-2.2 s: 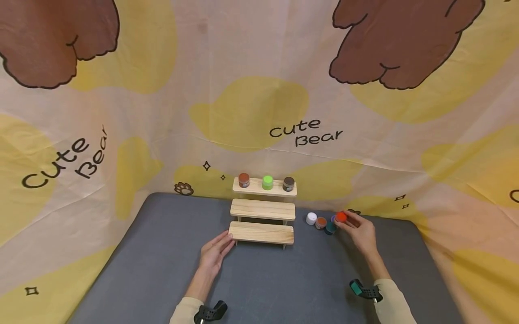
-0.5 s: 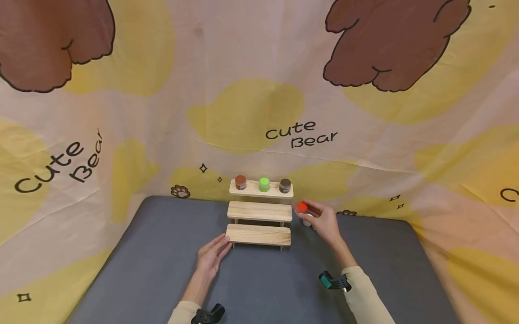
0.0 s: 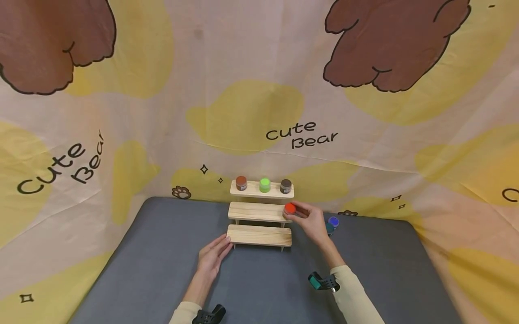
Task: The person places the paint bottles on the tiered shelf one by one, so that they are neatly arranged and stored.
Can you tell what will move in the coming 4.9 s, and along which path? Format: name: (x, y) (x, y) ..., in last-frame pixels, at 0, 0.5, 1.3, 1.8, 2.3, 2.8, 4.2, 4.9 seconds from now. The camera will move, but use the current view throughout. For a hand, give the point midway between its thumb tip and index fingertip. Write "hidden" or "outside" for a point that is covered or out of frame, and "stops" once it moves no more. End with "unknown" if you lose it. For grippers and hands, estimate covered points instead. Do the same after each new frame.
red paint bottle: (289, 210) (281, 210) (260, 208) (241, 206) stops
right hand: (286, 209) (277, 209) (256, 207) (237, 204) (234, 206) (237, 206) (296, 207) (327, 220)

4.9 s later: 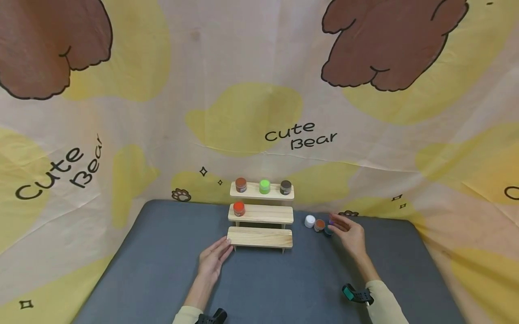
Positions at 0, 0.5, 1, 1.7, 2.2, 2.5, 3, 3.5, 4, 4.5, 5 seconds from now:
teal paint bottle: (328, 231) (328, 231) (330, 230) (333, 233) (333, 234) (333, 233) (328, 227) (319, 222) (310, 217) (302, 214) (290, 212)
right hand: (327, 221) (332, 229) (329, 231) (331, 232) (332, 233) (332, 232) (325, 226) (316, 221) (308, 216) (299, 212) (287, 211)

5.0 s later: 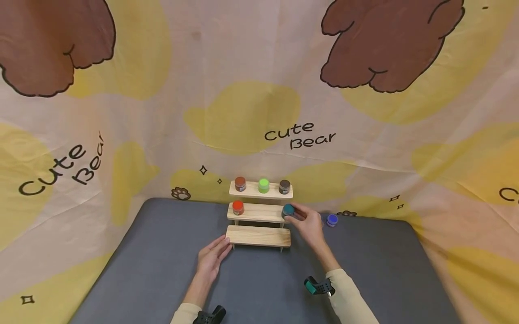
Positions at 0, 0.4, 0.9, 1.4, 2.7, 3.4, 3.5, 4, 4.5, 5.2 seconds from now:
teal paint bottle: (289, 212) (277, 211) (263, 210) stops
right hand: (285, 210) (273, 210) (260, 209) (259, 209) (296, 212) (315, 222) (317, 222) (317, 224) (316, 226) (315, 222)

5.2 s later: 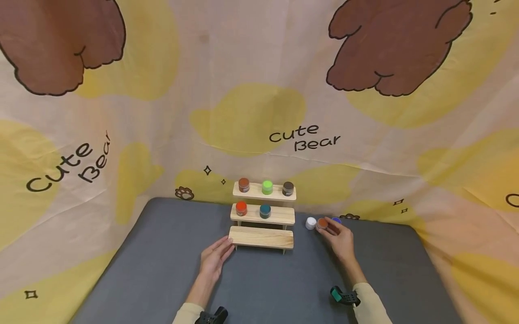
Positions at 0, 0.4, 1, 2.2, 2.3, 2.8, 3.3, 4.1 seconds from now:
orange-brown paint bottle: (322, 224) (316, 219) (307, 215) (287, 211) stops
right hand: (318, 224) (315, 219) (305, 216) (285, 211) (285, 211) (291, 212) (309, 216) (310, 220)

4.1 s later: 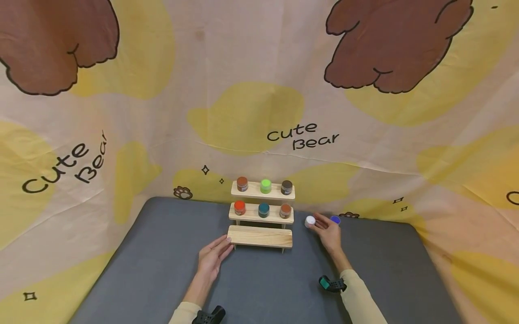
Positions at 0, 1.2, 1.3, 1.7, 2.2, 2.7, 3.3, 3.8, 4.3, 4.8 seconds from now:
white paint bottle: (310, 221) (311, 221) (312, 222) (313, 221) (313, 226) (302, 229) (286, 233) (270, 234) (256, 236) (250, 234)
right hand: (309, 219) (309, 222) (310, 222) (311, 221) (310, 225) (299, 229) (282, 233) (267, 234) (253, 235) (248, 234)

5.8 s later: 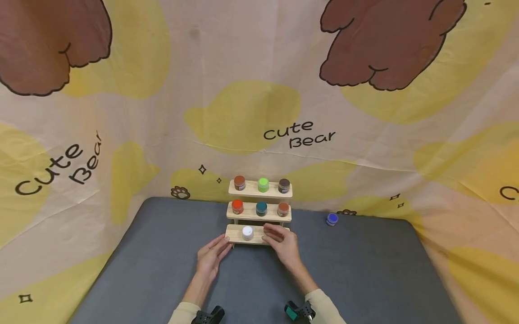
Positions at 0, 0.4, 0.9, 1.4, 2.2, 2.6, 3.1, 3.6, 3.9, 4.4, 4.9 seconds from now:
blue paint bottle: (332, 219) (332, 219) (332, 219) (332, 219) (332, 219) (330, 219) (325, 222) (320, 224) (315, 226) (304, 228) (289, 231)
right hand: (261, 232) (282, 223) (304, 218) (322, 218) (331, 219) (328, 218) (323, 222) (317, 223) (312, 224) (301, 227) (285, 230)

